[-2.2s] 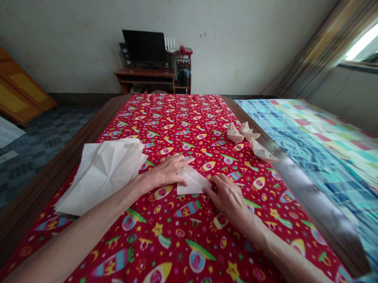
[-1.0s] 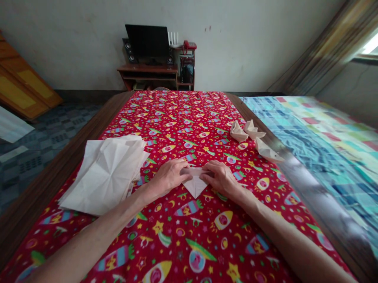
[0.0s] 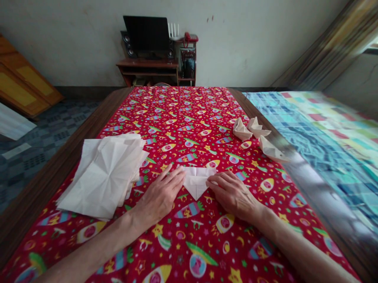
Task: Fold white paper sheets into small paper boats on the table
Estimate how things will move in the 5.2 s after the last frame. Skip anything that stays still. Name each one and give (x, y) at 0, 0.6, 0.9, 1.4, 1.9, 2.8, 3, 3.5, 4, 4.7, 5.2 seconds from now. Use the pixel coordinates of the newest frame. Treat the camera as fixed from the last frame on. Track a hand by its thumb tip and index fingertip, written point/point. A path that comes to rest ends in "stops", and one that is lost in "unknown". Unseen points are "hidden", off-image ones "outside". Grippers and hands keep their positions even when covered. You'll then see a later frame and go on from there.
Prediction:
small folded white paper: (197, 180) (198, 179) (196, 180) (197, 180) (196, 182) (194, 178) (194, 177) (193, 174) stops
left hand: (177, 189)/(190, 180) (196, 203)/(202, 183) (178, 197)/(186, 182) (189, 178)/(189, 164) (188, 182)/(184, 178) (180, 185)/(182, 185) (179, 186)/(182, 186) (178, 177)/(175, 182) (182, 180)/(193, 171) (203, 200)/(206, 181) (181, 197)/(188, 182)
right hand: (213, 190)/(206, 188) (210, 203)/(202, 184) (216, 198)/(207, 184) (207, 178)/(210, 174) (208, 180)/(207, 160) (211, 181)/(207, 184) (212, 185)/(207, 184) (210, 173)/(215, 178) (209, 172)/(215, 178) (207, 192)/(195, 178) (212, 200)/(204, 180)

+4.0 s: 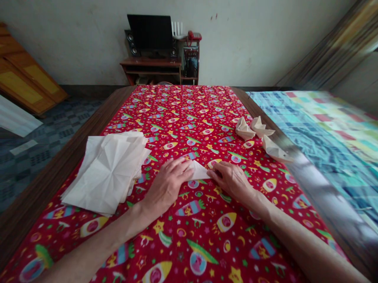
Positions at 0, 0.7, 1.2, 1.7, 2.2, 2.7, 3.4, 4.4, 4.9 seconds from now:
small folded white paper: (197, 171) (194, 170) (195, 172) (193, 172) (191, 170) (191, 169) (183, 163) (192, 172) (191, 172)
left hand: (183, 178)/(194, 170) (204, 198)/(207, 180) (182, 195)/(190, 180) (175, 182)/(183, 174) (179, 178)/(185, 169) (178, 178)/(187, 168) (187, 169)/(190, 158) (186, 180)/(193, 175) (186, 178)/(186, 181)
right hand: (210, 171)/(216, 177) (209, 191)/(196, 176) (214, 199)/(205, 179) (201, 180)/(201, 176) (202, 178)/(200, 177) (200, 175)/(197, 174) (193, 170)/(191, 166) (201, 172)/(198, 172) (199, 176)/(195, 173)

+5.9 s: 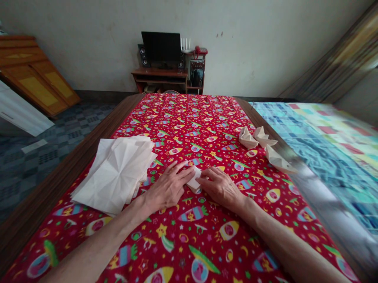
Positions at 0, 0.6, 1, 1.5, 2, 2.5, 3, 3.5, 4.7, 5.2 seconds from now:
left hand: (183, 185)/(198, 173) (184, 191)/(193, 177) (187, 187)/(192, 182) (187, 178)/(188, 180) (185, 175)/(183, 179) (185, 174)/(182, 178) (190, 189)/(197, 175) (190, 192)/(197, 177) (194, 173)/(190, 180) (190, 173)/(189, 157)
right hand: (202, 184)/(198, 183) (201, 184)/(198, 184) (201, 185)/(195, 184) (202, 179)/(202, 182) (201, 174)/(206, 178) (200, 173)/(206, 176) (200, 173)/(206, 177) (201, 182)/(194, 177) (196, 188)/(197, 179) (202, 168)/(201, 173)

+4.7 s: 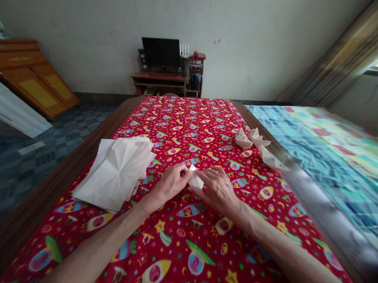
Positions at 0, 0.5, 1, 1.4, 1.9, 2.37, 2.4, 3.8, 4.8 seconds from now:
left hand: (191, 172)/(188, 179) (188, 172)/(187, 157) (185, 179)/(187, 175) (177, 197)/(192, 193) (176, 190)/(190, 187) (184, 191)/(187, 183) (184, 190)/(187, 183) (180, 178)/(177, 181) (185, 194)/(191, 179)
right hand: (193, 185)/(194, 178) (199, 167)/(198, 172) (200, 178)/(197, 180) (201, 181)/(196, 181) (203, 186)/(195, 182) (201, 190)/(193, 186) (201, 189)/(193, 187) (196, 175)/(201, 178) (202, 192)/(189, 182)

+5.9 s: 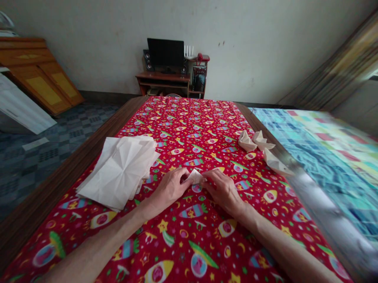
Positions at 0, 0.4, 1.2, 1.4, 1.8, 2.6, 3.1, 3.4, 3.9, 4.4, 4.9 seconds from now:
small folded white paper: (195, 178) (196, 178) (197, 180) (198, 181) (196, 182) (197, 181) (197, 185) (198, 186) stops
left hand: (190, 179)/(189, 181) (194, 184)/(193, 172) (199, 185)/(198, 175) (200, 188)/(198, 176) (196, 183)/(197, 176) (191, 181)/(200, 170) (189, 182)/(196, 176) (194, 188)/(196, 188) (192, 186)/(192, 190) (192, 184)/(189, 189) (195, 183)/(188, 188)
right hand: (204, 182)/(200, 178) (201, 178)/(199, 179) (197, 189)/(195, 194) (198, 192)/(192, 191) (198, 191)/(193, 190) (199, 181)/(201, 181) (203, 183)/(200, 181) (206, 189)/(199, 187) (205, 187)/(204, 190) (203, 184)/(207, 189) (202, 183)/(210, 189)

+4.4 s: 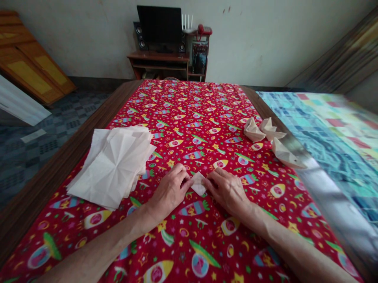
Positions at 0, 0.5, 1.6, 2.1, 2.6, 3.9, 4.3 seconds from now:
small folded white paper: (198, 183) (199, 184) (198, 183) (200, 174) (197, 176) (197, 182) (197, 183)
left hand: (192, 179)/(190, 185) (196, 178)/(188, 183) (192, 180)/(187, 180) (195, 178)/(193, 177) (191, 175)/(190, 177) (189, 182)/(190, 185) (189, 182)/(187, 186)
right hand: (205, 180)/(209, 184) (204, 178)/(212, 184) (205, 183)/(207, 183) (202, 179)/(206, 186) (204, 179)/(202, 177) (203, 182)/(205, 187) (203, 181)/(205, 184)

